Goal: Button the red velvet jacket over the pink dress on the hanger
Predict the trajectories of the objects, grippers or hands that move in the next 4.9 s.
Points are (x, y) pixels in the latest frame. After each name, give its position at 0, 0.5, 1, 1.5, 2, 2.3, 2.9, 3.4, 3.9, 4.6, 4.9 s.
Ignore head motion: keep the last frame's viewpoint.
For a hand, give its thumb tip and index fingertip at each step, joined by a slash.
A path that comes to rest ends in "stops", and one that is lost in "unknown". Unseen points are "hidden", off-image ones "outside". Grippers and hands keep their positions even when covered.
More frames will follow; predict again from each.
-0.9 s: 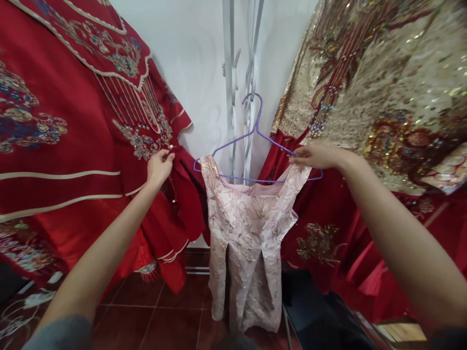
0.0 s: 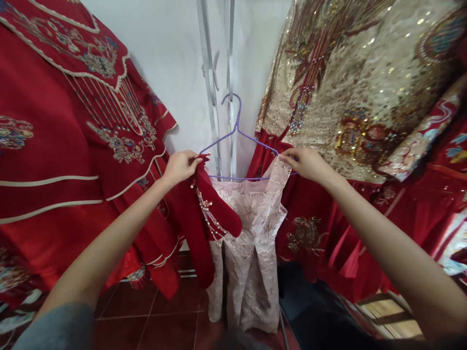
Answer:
red velvet jacket: (202, 214) (198, 212) (190, 210) (180, 222) (224, 270) (229, 262) (216, 234) (219, 244) (214, 243) (213, 235) (177, 217)
pink sleeveless dress: (250, 243) (247, 240) (243, 237) (238, 246) (271, 254) (276, 255) (271, 253) (277, 255) (272, 254) (259, 250) (247, 239)
left hand: (202, 159)/(202, 161) (197, 164)/(200, 165) (189, 157)/(188, 157) (172, 187)/(171, 191) (248, 219)/(254, 222) (238, 199)/(239, 204) (241, 197)/(242, 201) (236, 202)/(236, 205) (236, 204)/(238, 207) (220, 190)/(219, 192) (168, 176)/(169, 178)
right hand: (281, 158)/(278, 160) (282, 156)/(277, 158) (284, 151)/(281, 155) (295, 182)/(293, 186) (293, 173)/(290, 177) (309, 168)/(305, 172) (325, 168)/(322, 171) (337, 164)/(333, 166) (331, 155)/(327, 158) (280, 154)/(279, 159) (285, 146)/(287, 156)

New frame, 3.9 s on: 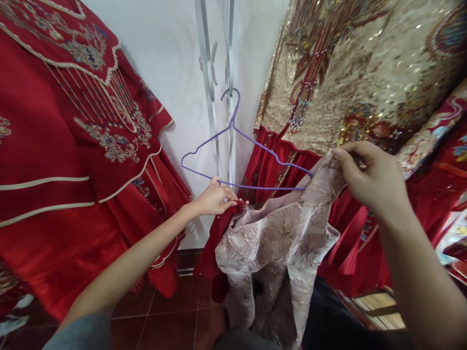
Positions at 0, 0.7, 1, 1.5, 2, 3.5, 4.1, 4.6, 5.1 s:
red velvet jacket: (214, 245) (214, 237) (175, 219) (174, 223) (186, 219) (184, 177) (192, 170) (212, 173) (239, 172)
pink sleeveless dress: (276, 258) (263, 253) (249, 243) (247, 240) stops
left hand: (236, 204)/(238, 207) (219, 190)/(219, 193) (165, 176)/(165, 178) (167, 178)/(167, 179) (187, 156)/(186, 156) (183, 136)/(186, 136) (175, 141)/(176, 139) (172, 145)/(172, 144) (179, 143)/(182, 144)
right hand: (336, 154)/(331, 157) (282, 152)/(281, 157) (286, 145)/(289, 154) (283, 146)/(286, 156) (284, 148)/(290, 156) (216, 182)/(215, 179) (224, 164)/(222, 166) (234, 177)/(240, 179) (285, 167)/(290, 169)

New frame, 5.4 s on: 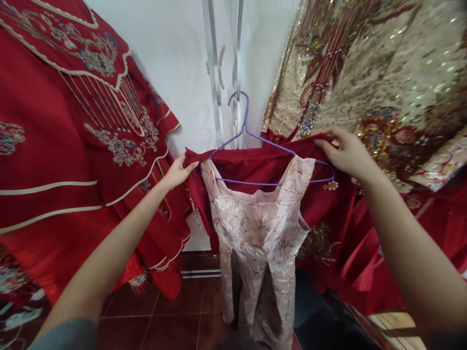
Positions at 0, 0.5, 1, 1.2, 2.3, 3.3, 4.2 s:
red velvet jacket: (252, 172) (254, 176) (247, 178) (247, 180) (252, 196) (245, 197) (245, 201)
left hand: (201, 162)/(199, 156) (202, 158)/(201, 158) (197, 164)/(189, 162) (196, 166)/(187, 162) (231, 187)/(230, 181) (239, 187)/(240, 184) (249, 190)/(247, 190)
right hand: (316, 142)/(311, 137) (346, 169)/(338, 162) (309, 158)/(307, 149) (265, 165)/(258, 161) (263, 194)/(261, 180) (249, 185)/(249, 185) (251, 187)/(251, 182)

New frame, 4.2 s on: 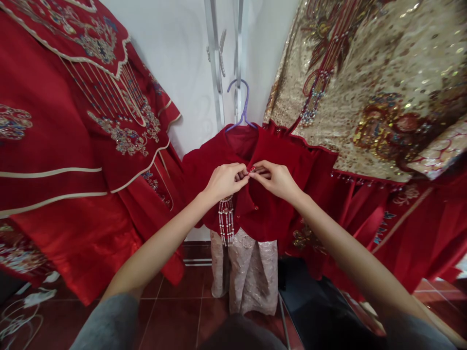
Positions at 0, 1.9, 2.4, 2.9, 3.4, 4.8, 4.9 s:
left hand: (248, 179)/(247, 179) (222, 191)/(235, 196) (220, 198)/(221, 196) (223, 199)/(220, 192) (226, 200)/(221, 193) (235, 216)/(232, 208) (236, 217)/(231, 206)
right hand: (250, 176)/(251, 171) (227, 208)/(221, 196) (227, 200)/(229, 196) (231, 198)/(228, 195) (231, 196)/(228, 193) (240, 212)/(239, 204) (241, 212)/(239, 207)

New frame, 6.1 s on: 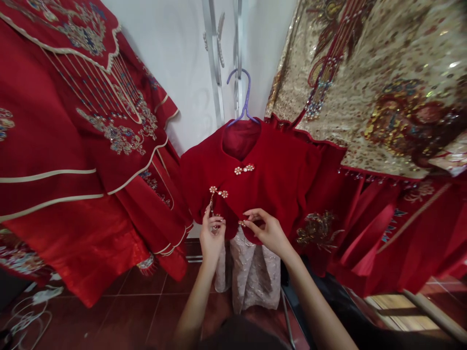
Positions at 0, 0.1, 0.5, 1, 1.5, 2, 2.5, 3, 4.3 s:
left hand: (224, 222)/(209, 206) (228, 223)/(211, 206) (225, 218)/(211, 202) (227, 216)/(212, 203) (224, 216)/(224, 213) (228, 218)/(226, 213) (225, 220)/(223, 214) (230, 219)/(230, 215) (229, 217)/(225, 216)
right hand: (245, 221)/(244, 215) (241, 221)/(239, 215) (237, 219)/(233, 213) (239, 217)/(235, 213) (233, 215)/(229, 213) (233, 213)/(228, 213) (239, 213)/(234, 210) (238, 217)/(236, 212) (234, 218)/(236, 218)

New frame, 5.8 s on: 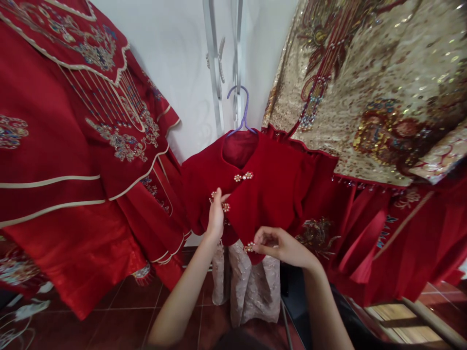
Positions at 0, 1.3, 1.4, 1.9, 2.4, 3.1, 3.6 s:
red velvet jacket: (244, 194) (245, 196) (248, 192) (233, 162) (179, 209) (203, 212) (184, 216)
pink sleeveless dress: (250, 280) (250, 280) (250, 280) (250, 280) (241, 241) (250, 245) (243, 240)
left hand: (222, 188)/(233, 193) (219, 172)/(215, 154) (214, 174)/(209, 163) (193, 148)/(196, 143) (166, 165)/(166, 163) (204, 162)/(203, 161) (178, 160)/(173, 163)
right hand: (253, 248)/(256, 247) (231, 172)/(245, 145) (240, 170)/(259, 144) (268, 141)/(284, 126) (278, 155)/(286, 158) (289, 154)/(288, 155) (308, 158)/(307, 162)

